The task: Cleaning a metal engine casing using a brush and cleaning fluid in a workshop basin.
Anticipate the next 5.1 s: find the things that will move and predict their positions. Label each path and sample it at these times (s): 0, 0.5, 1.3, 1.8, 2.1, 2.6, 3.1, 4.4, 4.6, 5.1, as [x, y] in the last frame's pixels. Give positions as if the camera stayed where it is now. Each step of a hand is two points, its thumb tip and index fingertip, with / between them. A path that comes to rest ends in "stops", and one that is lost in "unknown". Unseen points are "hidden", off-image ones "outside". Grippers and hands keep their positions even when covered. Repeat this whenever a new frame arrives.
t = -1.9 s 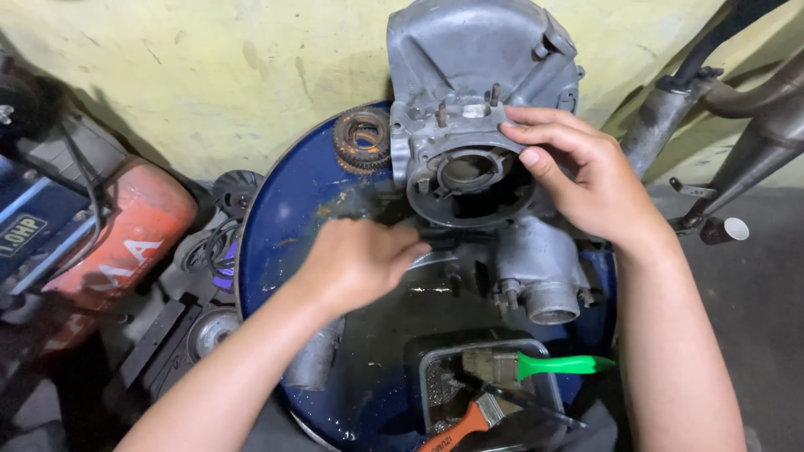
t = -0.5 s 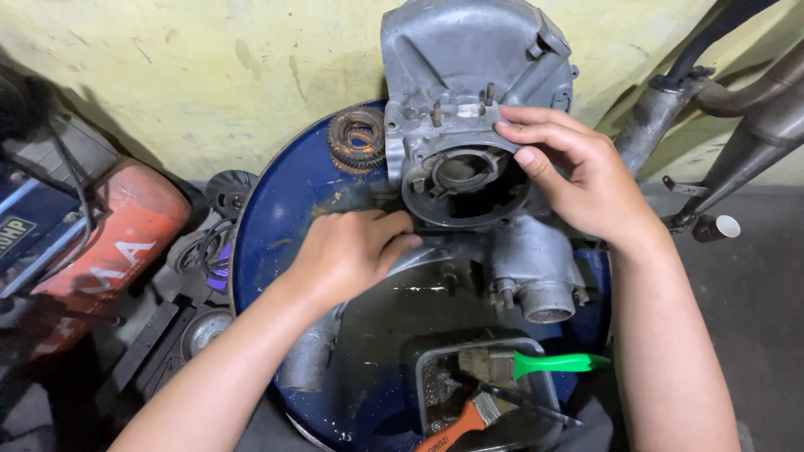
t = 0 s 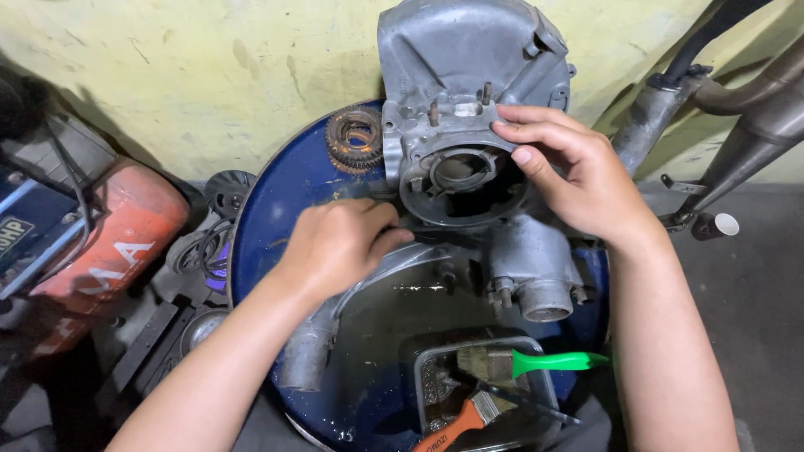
grey metal engine casing: [466, 175] [467, 175] [467, 175] [465, 176] [466, 174] [469, 176] [470, 178] [474, 198] stops
thin black wire brush: [421, 231] [425, 233] [447, 248] [442, 241] [421, 223] [418, 239] [428, 249] [444, 259] [437, 250] [445, 246]
left hand: [409, 232]/[387, 232] [416, 235]/[379, 235] [443, 243]/[409, 251] [441, 239]/[408, 240] [409, 217]/[374, 224] [401, 244]/[388, 257] [418, 255]/[371, 284] [428, 259]/[400, 270] [421, 247]/[409, 248] [424, 240]/[407, 236]
right hand: [517, 153]/[494, 132] [517, 153]/[496, 132] [517, 153]/[495, 131] [515, 152]/[494, 132] [515, 153]/[495, 131] [514, 158]/[497, 136] [515, 158]/[496, 133] [522, 191]/[510, 174] [523, 197]/[507, 170] [492, 248]/[476, 238]

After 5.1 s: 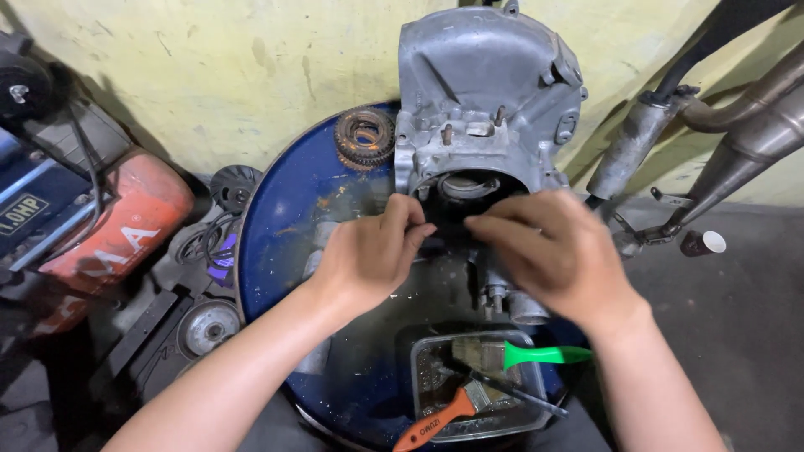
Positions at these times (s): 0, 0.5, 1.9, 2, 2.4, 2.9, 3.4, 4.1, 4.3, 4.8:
grey metal engine casing: [475, 183] [475, 183] [473, 169] stops
thin black wire brush: [446, 235] [453, 206] [546, 239] [550, 238] [534, 224] [527, 224] [520, 223] [534, 228] [503, 222] [542, 223]
left hand: [427, 228]/[410, 224] [461, 218]/[445, 189] [493, 145]/[461, 130] [493, 147]/[459, 133] [487, 143]/[460, 127] [477, 135]/[463, 137] stops
right hand: [490, 233]/[476, 222] [472, 235]/[452, 224] [543, 246]/[544, 243] [545, 245]/[547, 244] [534, 230]/[535, 222] [527, 232]/[529, 221] [521, 229]/[522, 221] [535, 234]/[538, 226] [498, 231]/[511, 231] [537, 229]/[543, 225]

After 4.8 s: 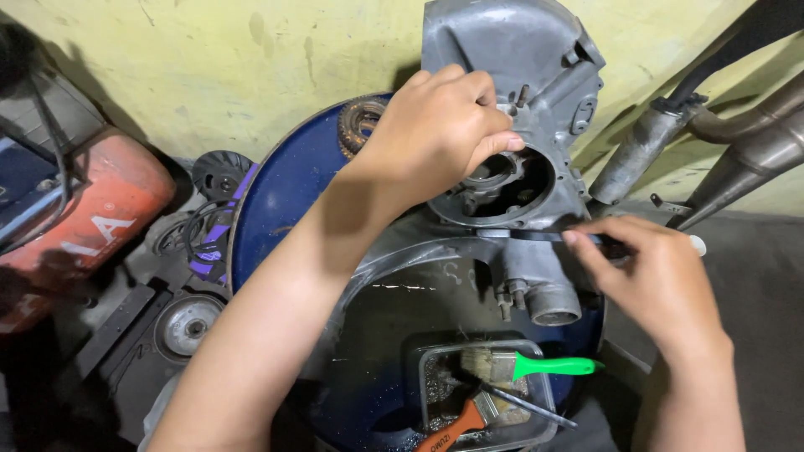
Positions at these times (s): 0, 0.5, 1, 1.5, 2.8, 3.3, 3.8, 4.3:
thin black wire brush: [572, 236] [561, 234] [552, 236] [559, 234] [591, 232] [591, 226] [587, 226] [572, 231]
right hand: [567, 243]/[571, 237] [559, 242]/[559, 225] [549, 244]/[558, 243] [560, 242]/[563, 229] [584, 233]/[602, 211] [639, 208]/[631, 218] [634, 212]/[621, 228] [611, 223]/[594, 223]

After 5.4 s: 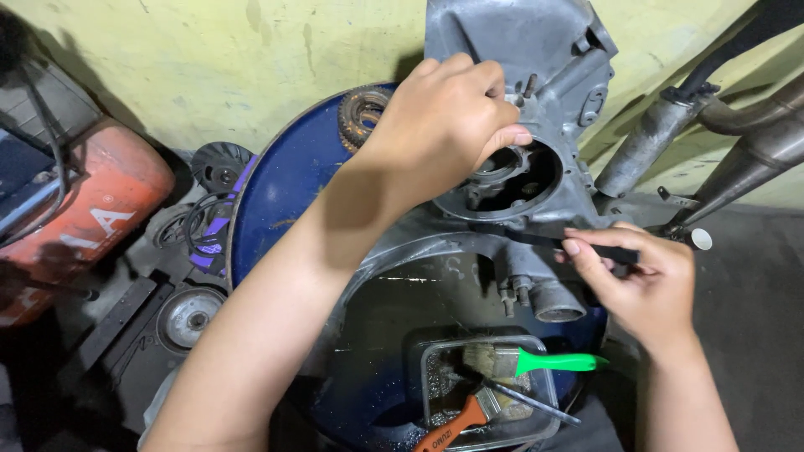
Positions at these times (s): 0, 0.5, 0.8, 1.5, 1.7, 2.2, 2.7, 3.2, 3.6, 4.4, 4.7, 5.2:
thin black wire brush: [563, 245] [550, 232] [530, 233] [499, 235] [500, 250] [524, 248] [575, 228] [588, 222] [594, 225] [575, 235] [571, 236] [595, 231]
right hand: [568, 244]/[571, 236] [548, 242]/[560, 242] [525, 243]/[533, 240] [495, 250]/[517, 256] [498, 262]/[518, 269] [524, 261]/[548, 263] [572, 234]/[575, 227] [615, 210]/[603, 210] [615, 215]/[617, 221] [591, 227]/[590, 233] [590, 228]/[587, 234] [617, 218]/[615, 229]

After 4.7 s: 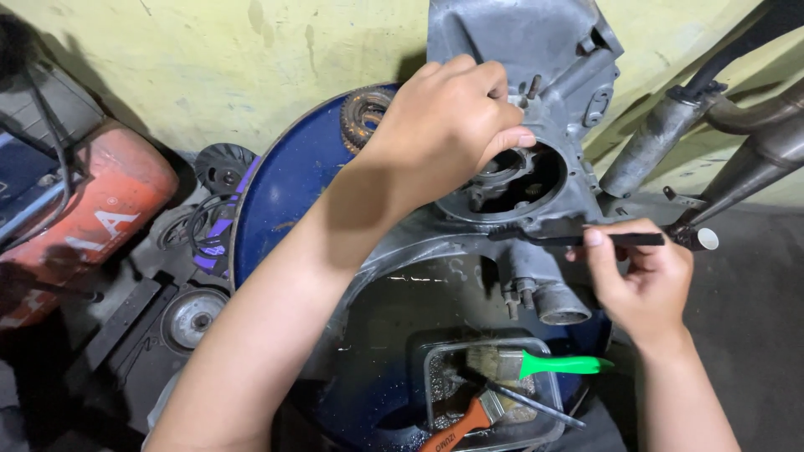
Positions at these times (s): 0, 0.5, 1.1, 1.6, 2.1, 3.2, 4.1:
thin black wire brush: [575, 239] [596, 233] [590, 235] [567, 249] [573, 246] [551, 367] [511, 385]
right hand: [594, 230]/[592, 237] [622, 220]/[620, 231] [608, 227]/[609, 219] [575, 255]/[596, 260] [588, 244]/[618, 257] [573, 380]/[538, 358] [550, 381]/[570, 387]

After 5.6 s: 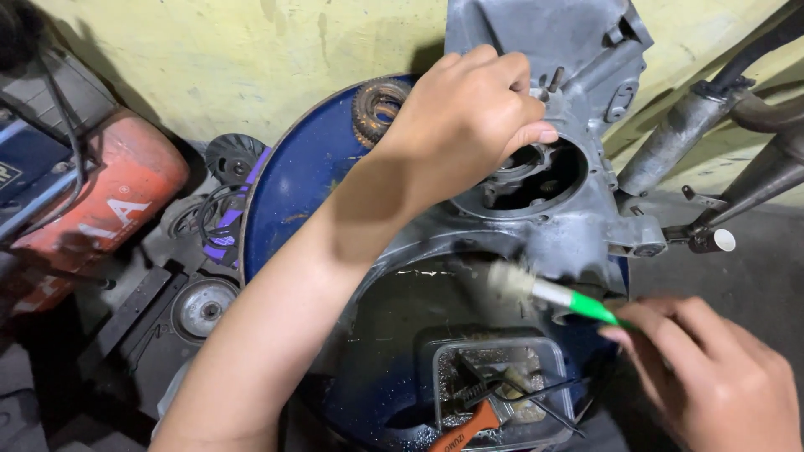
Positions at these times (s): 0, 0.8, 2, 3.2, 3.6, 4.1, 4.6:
green-handled paintbrush: [575, 301] [528, 242] [488, 284] [459, 286] [514, 304] [453, 283] [458, 280]
right hand: [610, 326]/[615, 307] [544, 270]/[594, 224] [478, 332]/[482, 291] [462, 341]/[454, 313] [511, 373]/[502, 338] [454, 340]/[446, 304] [458, 334]/[456, 333]

